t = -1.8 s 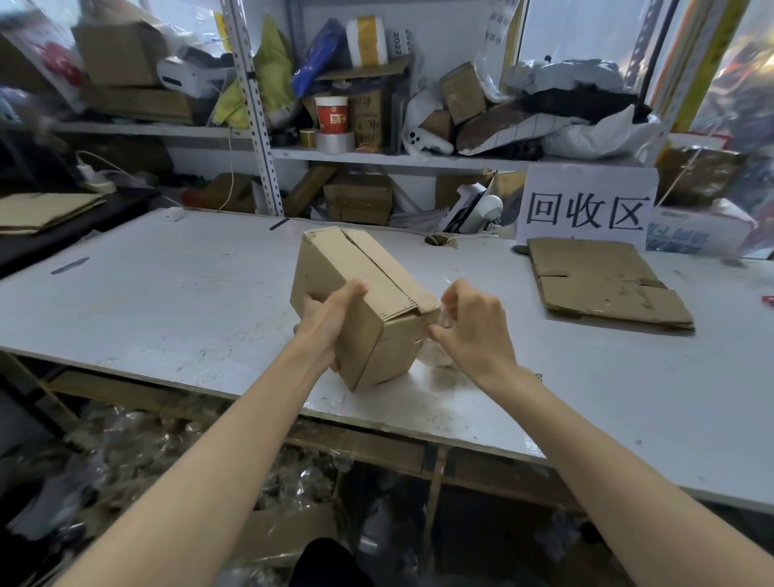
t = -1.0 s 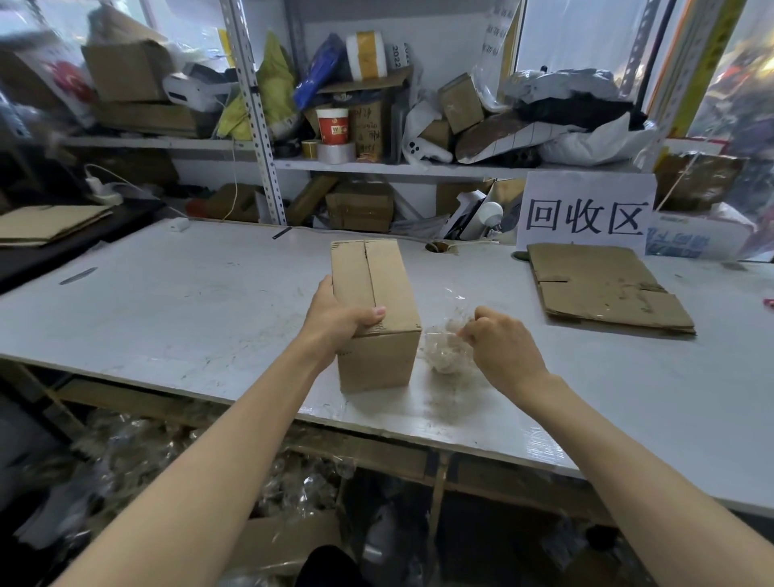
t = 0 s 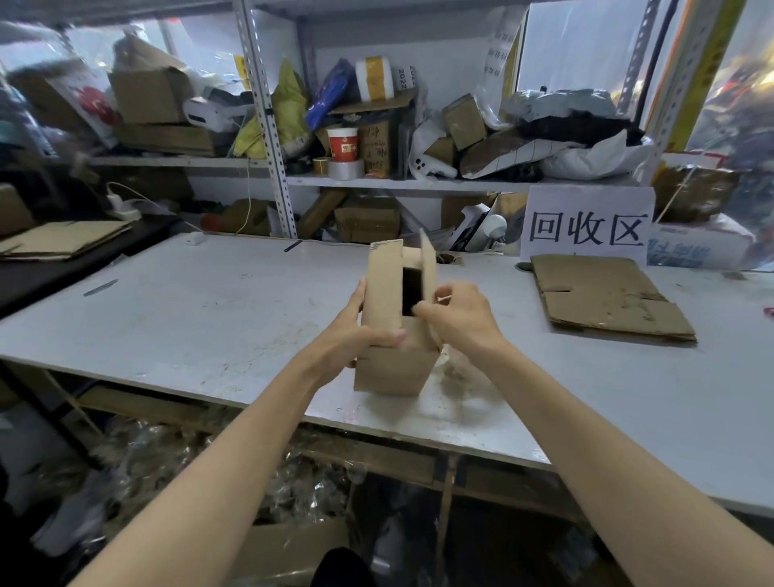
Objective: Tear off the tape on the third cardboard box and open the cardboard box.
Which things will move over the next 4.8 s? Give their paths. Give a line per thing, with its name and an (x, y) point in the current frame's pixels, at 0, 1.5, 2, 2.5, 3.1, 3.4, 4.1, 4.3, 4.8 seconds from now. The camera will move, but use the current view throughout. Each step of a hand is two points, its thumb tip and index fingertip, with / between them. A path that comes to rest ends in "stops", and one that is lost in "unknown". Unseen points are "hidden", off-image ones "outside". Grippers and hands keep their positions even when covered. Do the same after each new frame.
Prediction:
small brown cardboard box: (398, 317) (456, 293) (453, 252) (445, 268) (455, 265) (472, 230) (484, 235) (498, 237) (553, 212)
left hand: (408, 331)/(362, 276) (382, 309)/(382, 258) (358, 284)/(361, 229) (335, 243)/(347, 247) (360, 214)/(370, 202) (394, 249)/(389, 183) (435, 232)/(395, 190) (421, 219)/(405, 181) (487, 268)/(496, 230)
right hand: (413, 308)/(433, 310) (525, 305)/(536, 252) (536, 285)/(532, 207) (556, 241)/(526, 222) (564, 217)/(552, 234) (597, 188)/(556, 205) (544, 236)/(574, 228) (587, 235)/(580, 239) (527, 229)/(547, 215)

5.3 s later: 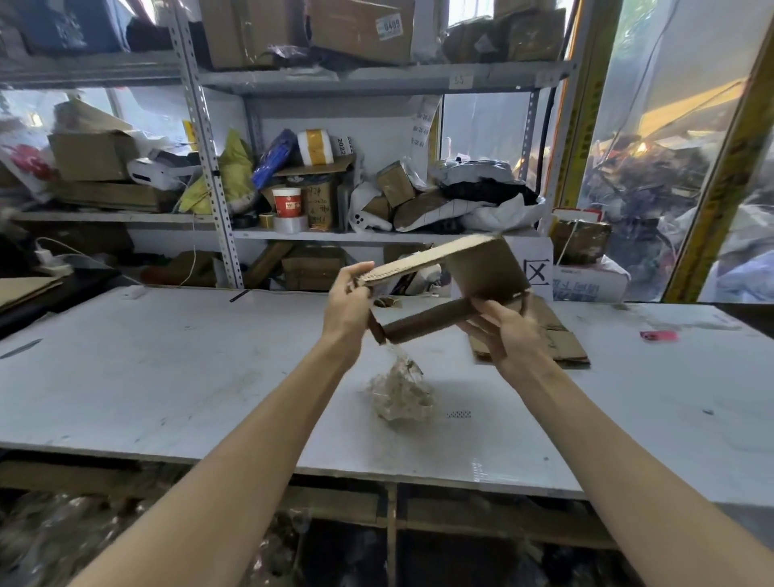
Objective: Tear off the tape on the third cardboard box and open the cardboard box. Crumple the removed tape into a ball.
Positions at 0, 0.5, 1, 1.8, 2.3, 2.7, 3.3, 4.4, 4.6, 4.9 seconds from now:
small brown cardboard box: (445, 288) (448, 298) (499, 321) (516, 324) (524, 325) stops
crumpled clear tape: (402, 392) (402, 392) (402, 392) (402, 392) (402, 392) (400, 407) (402, 411) (394, 397) (393, 399) (388, 401)
left hand: (361, 290)/(374, 265) (386, 304)/(351, 275) (427, 301)/(413, 294) (484, 333)/(466, 327) (434, 317)/(434, 309) (396, 388)/(403, 382) (409, 398)/(401, 386) (403, 407)/(397, 389) (401, 403)/(395, 390) (370, 381)/(371, 371)
right hand: (475, 303)/(497, 280) (508, 312)/(533, 321) (548, 330)/(561, 327) (544, 336)/(562, 325) (468, 342)/(468, 338) (396, 403)/(399, 392) (400, 417)/(405, 396) (398, 392)/(413, 369) (402, 392)/(404, 388) (401, 391)/(401, 388)

